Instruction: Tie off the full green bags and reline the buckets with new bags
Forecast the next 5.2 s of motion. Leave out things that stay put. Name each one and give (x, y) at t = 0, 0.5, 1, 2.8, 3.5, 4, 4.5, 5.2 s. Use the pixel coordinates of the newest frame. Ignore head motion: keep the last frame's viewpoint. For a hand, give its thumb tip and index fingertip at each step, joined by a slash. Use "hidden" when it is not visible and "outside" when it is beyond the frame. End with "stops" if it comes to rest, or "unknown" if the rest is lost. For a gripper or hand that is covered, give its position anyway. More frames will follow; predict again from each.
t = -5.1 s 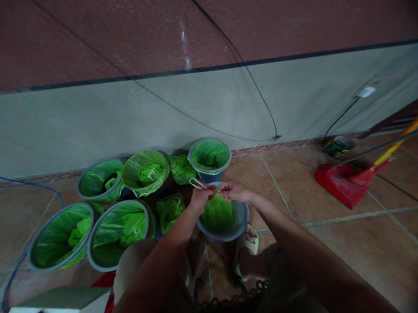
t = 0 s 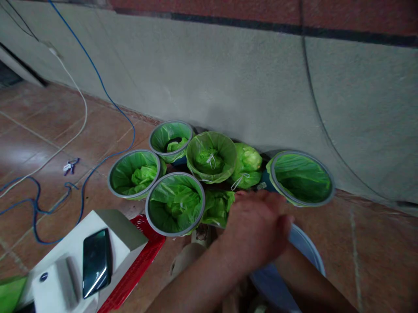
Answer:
empty green bin liner: hidden (249, 187) (360, 219) hidden hidden outside hidden outside
left hand: (283, 212)/(282, 202) (218, 214)/(222, 208) (236, 209)/(235, 203) unknown

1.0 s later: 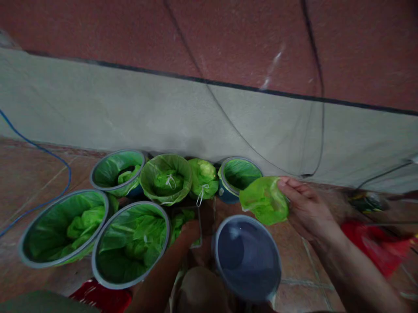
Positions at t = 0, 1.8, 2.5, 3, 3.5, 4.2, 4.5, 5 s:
empty green bin liner: (265, 199) hidden outside (384, 287) outside outside (377, 312) outside

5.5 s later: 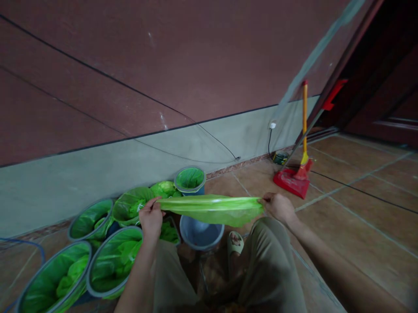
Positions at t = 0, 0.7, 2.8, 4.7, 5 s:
empty green bin liner: (212, 209) (208, 205) (205, 206) (181, 248) (185, 241)
left hand: (158, 203)/(160, 197) (155, 208)/(157, 203) (161, 214)/(174, 213) (133, 252)/(130, 249) (134, 250)/(128, 249)
right hand: (261, 201)/(264, 205) (254, 197)/(253, 195) (221, 258)/(214, 255) (214, 209)/(212, 205) (225, 196)/(224, 191)

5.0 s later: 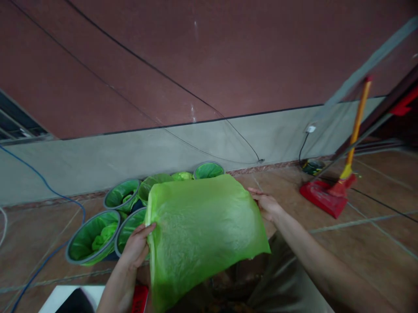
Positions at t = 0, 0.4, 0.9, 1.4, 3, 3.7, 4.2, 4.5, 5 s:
empty green bin liner: (204, 230) (204, 233) (202, 228) (204, 227) (220, 219) (222, 216) (224, 221) (223, 219) (220, 227)
left hand: (159, 227)/(154, 225) (158, 223)/(155, 221) (153, 216)/(143, 202) (152, 217)/(152, 214) (219, 202)/(219, 203) (204, 204)/(207, 205) (213, 208)/(217, 202) (196, 207)/(197, 201) (206, 208)/(207, 202)
right hand: (248, 195)/(247, 190) (244, 192)/(242, 187) (255, 196)/(249, 185) (252, 204)/(251, 205) (219, 214)/(219, 212) (235, 213)/(234, 217) (222, 213)/(223, 210) (237, 205)/(239, 210) (228, 206)/(227, 203)

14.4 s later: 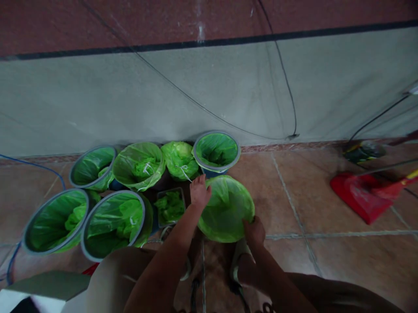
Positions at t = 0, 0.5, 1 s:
left hand: (209, 187)/(205, 176) (208, 187)/(211, 187) (204, 197)/(209, 192)

